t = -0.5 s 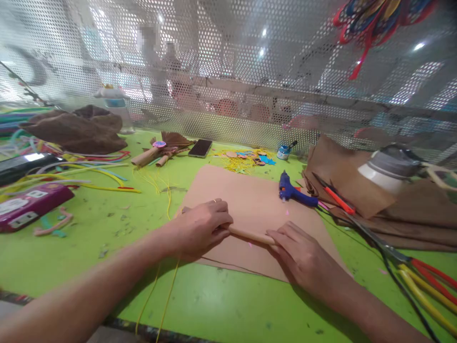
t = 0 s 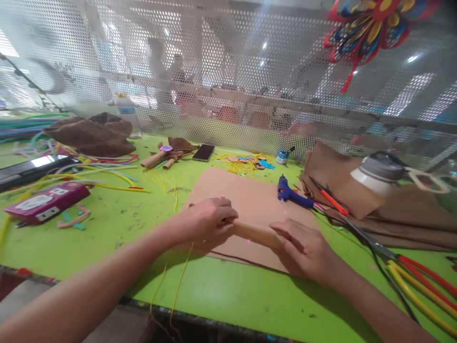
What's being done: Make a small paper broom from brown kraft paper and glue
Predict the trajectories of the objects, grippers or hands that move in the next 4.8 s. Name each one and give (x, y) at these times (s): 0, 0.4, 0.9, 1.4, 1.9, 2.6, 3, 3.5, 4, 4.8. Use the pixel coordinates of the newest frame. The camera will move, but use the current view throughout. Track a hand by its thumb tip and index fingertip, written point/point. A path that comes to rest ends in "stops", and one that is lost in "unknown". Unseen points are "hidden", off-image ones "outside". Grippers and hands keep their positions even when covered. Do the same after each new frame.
rolled brown paper broom with yellow string: (239, 229) (241, 236) (246, 234) (244, 233) (243, 233) (238, 200) (235, 195) (234, 192) (242, 197) (241, 199)
left hand: (232, 224)/(235, 225) (236, 233)/(236, 239) (240, 233)/(246, 233) (241, 232)/(241, 236) (238, 234)/(240, 239) (240, 192)/(236, 215) (253, 198)/(252, 209) (248, 195)/(245, 201) (248, 196)/(249, 201) (242, 194)/(245, 189)
right hand: (281, 239)/(271, 231) (268, 250)/(266, 236) (275, 243)/(267, 235) (268, 247)/(266, 237) (266, 245)/(271, 247) (270, 228)/(267, 229) (261, 225)/(256, 208) (249, 230)/(244, 207) (249, 222)/(246, 238) (248, 220)/(242, 236)

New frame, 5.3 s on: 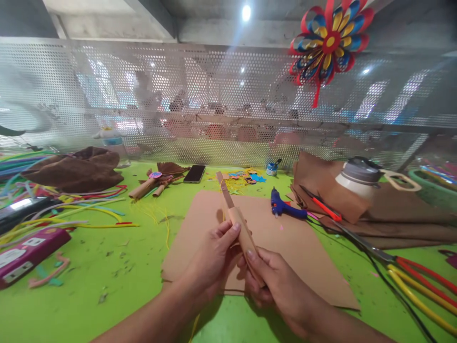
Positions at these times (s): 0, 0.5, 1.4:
left hand: (244, 225)/(246, 233) (249, 230)/(245, 243) (248, 226)/(244, 235)
right hand: (248, 247)/(245, 268) (244, 252)/(241, 270) (238, 266)/(241, 282)

